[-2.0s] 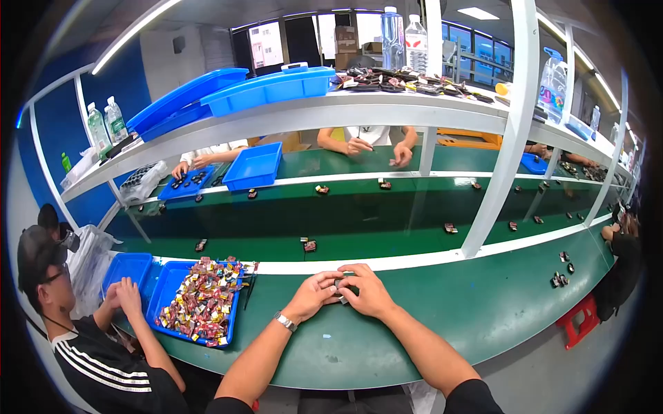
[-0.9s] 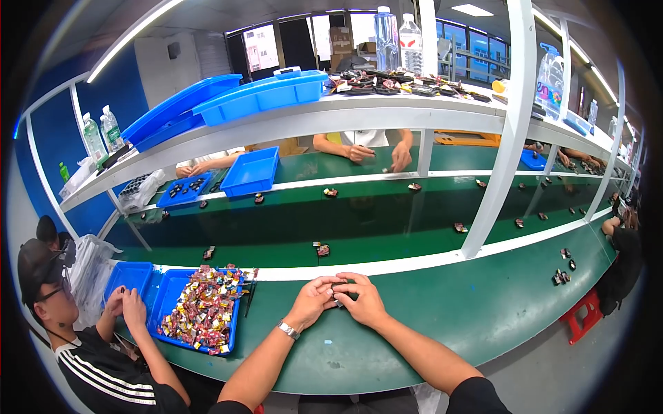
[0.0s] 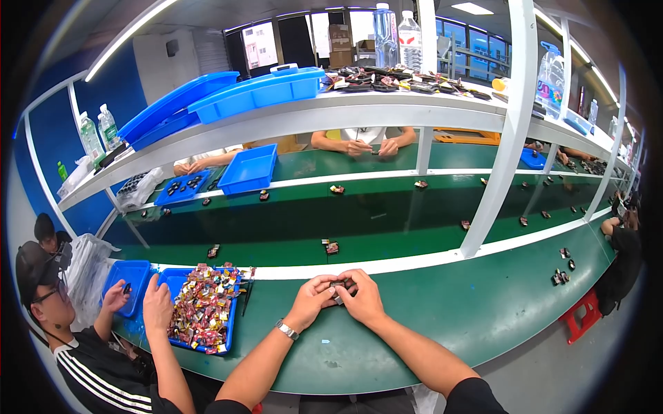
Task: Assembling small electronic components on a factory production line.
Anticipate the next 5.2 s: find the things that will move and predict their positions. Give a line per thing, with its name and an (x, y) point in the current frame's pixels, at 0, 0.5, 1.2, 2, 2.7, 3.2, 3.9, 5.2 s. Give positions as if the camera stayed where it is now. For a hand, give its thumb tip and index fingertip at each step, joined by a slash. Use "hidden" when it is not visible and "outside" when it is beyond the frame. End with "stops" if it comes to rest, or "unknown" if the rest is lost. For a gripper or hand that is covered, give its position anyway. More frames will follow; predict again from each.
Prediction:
black watch casing with circuit board and battery: (340, 291) (339, 291) (337, 289) (362, 266) (455, 234) stops
black watch casing with circuit board and battery: (331, 247) (331, 247) (331, 247) (331, 247) (349, 269) (352, 281) (330, 301) (340, 300)
left hand: (333, 289)/(337, 279) (332, 287)/(337, 280) (332, 287)/(336, 281) (326, 285)/(327, 274) (323, 300)/(334, 301) outside/(464, 407) (327, 284)/(337, 280) (334, 297)/(342, 286)
right hand: (339, 287)/(341, 279) (340, 287)/(340, 281) (337, 290)/(337, 283) (366, 257)/(367, 253) (350, 270)/(359, 254) (341, 282)/(347, 261) (343, 300)/(333, 279) (342, 301)/(341, 297)

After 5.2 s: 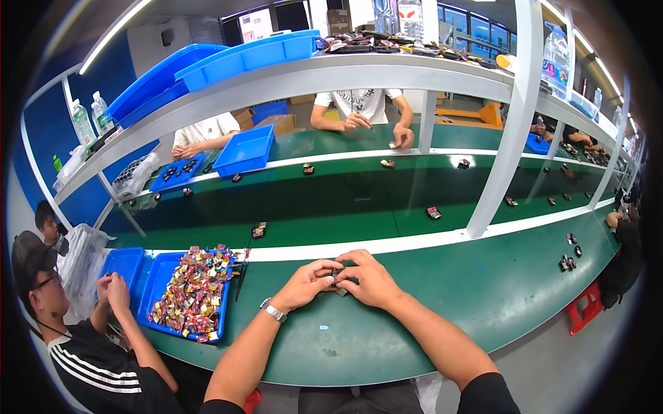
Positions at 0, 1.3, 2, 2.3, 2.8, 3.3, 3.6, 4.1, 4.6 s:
left hand: (333, 280)/(341, 267) (325, 272)/(331, 266) (326, 272)/(330, 265) (325, 270)/(328, 263) (326, 269)/(330, 261) (329, 269)/(333, 260) stops
right hand: (342, 284)/(340, 280) (335, 280)/(334, 277) (334, 281)/(330, 274) (334, 279)/(329, 271) (339, 273)/(337, 265) (337, 273)/(339, 265) (340, 273)/(340, 264) stops

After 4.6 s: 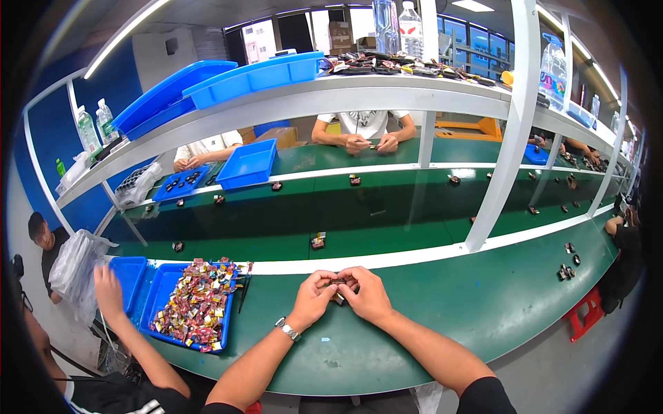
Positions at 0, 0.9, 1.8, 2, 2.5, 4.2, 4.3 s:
black watch casing with circuit board and battery: (339, 289) (386, 239) stops
black watch casing with circuit board and battery: (318, 241) (305, 255) (318, 286) (321, 288) (322, 285) (332, 283) (332, 283)
left hand: (336, 286)/(337, 278) (306, 265)/(309, 264) (326, 279)/(331, 268) (328, 281)/(332, 271) stops
right hand: (343, 284)/(342, 275) (324, 258)/(331, 231) (345, 285)/(339, 272) (347, 287)/(335, 273) (342, 288)/(336, 278) (332, 290)/(328, 283) (332, 290)/(328, 284)

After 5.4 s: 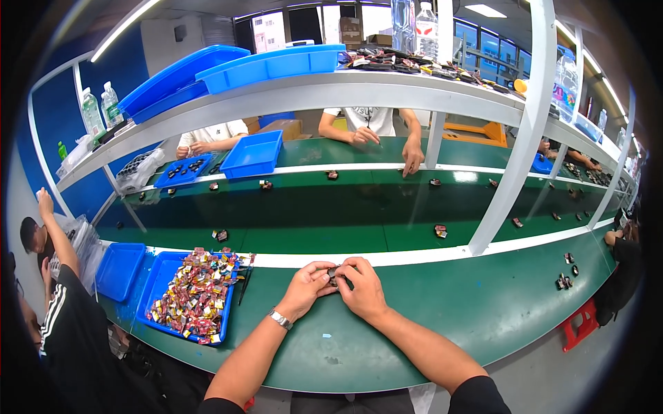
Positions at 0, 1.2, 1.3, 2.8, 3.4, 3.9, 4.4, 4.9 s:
black watch casing with circuit board and battery: (335, 277) (335, 280) (336, 281) (407, 228) stops
black watch casing with circuit board and battery: (221, 235) (221, 235) (221, 235) (221, 235) (150, 254) (282, 311) (336, 299) (335, 291)
left hand: (327, 274)/(334, 266) (330, 275)/(334, 269) (331, 276)/(334, 269) (332, 280)/(334, 280) (344, 283)/(345, 277) (331, 274)/(343, 278) (330, 280)/(337, 268) (333, 289)/(339, 274)
right hand: (339, 279)/(338, 273) (338, 276)/(340, 265) (338, 276)/(341, 266) (292, 239)/(297, 226) (261, 239)/(267, 217) (351, 298)/(338, 264) (347, 293)/(338, 279) (343, 289)/(343, 286)

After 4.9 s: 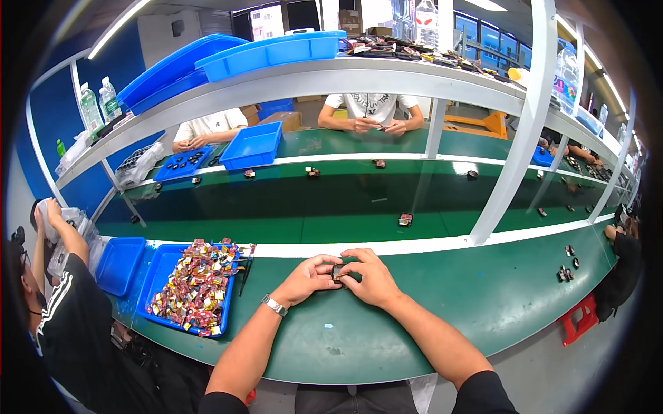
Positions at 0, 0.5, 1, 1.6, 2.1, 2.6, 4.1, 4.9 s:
left hand: (334, 279)/(341, 264) (332, 276)/(339, 265) (330, 271)/(337, 264) (328, 269)/(332, 262) (322, 266)/(321, 256) (321, 262)/(322, 253) (320, 260)/(323, 252) (333, 271)/(334, 259)
right hand: (344, 279)/(344, 276) (341, 283)/(341, 279) (338, 280)/(337, 274) (333, 279)/(330, 271) (328, 275)/(324, 270) (332, 268)/(335, 264) (331, 268)/(334, 263) (340, 270)/(343, 265)

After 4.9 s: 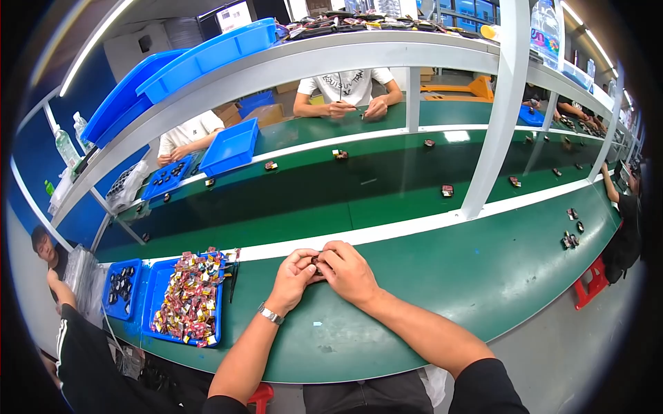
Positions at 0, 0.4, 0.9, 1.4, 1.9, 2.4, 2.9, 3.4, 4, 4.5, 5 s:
black watch casing with circuit board and battery: (316, 265) (326, 262) (374, 210) (403, 202) stops
bunch of black watch casings with circuit boards: (571, 238) (571, 238) (571, 238) (571, 238) (563, 242) (550, 237) (444, 269) (417, 274) (406, 277) stops
black watch casing with circuit board and battery: hidden hidden hidden hidden hidden hidden (421, 248) (372, 248) (372, 248) (341, 275) (342, 277)
left hand: (316, 265)/(317, 252) (315, 264)/(316, 251) (315, 258)/(315, 246) (310, 267)/(313, 260) (297, 272)/(302, 268) (313, 271)/(320, 267) (331, 272)/(336, 270) (333, 272)/(339, 268) (329, 269)/(332, 255) (331, 273)/(337, 263) (334, 275)/(338, 260)
right hand: (322, 264)/(325, 259) (323, 259)/(324, 252) (372, 203)/(377, 194) (558, 241)/(565, 239) (563, 216)/(570, 215) (537, 241)/(544, 235) (432, 280)/(432, 260) (393, 255)/(384, 238) (365, 246)/(361, 245) (353, 273)/(345, 264) (344, 268)/(343, 256)

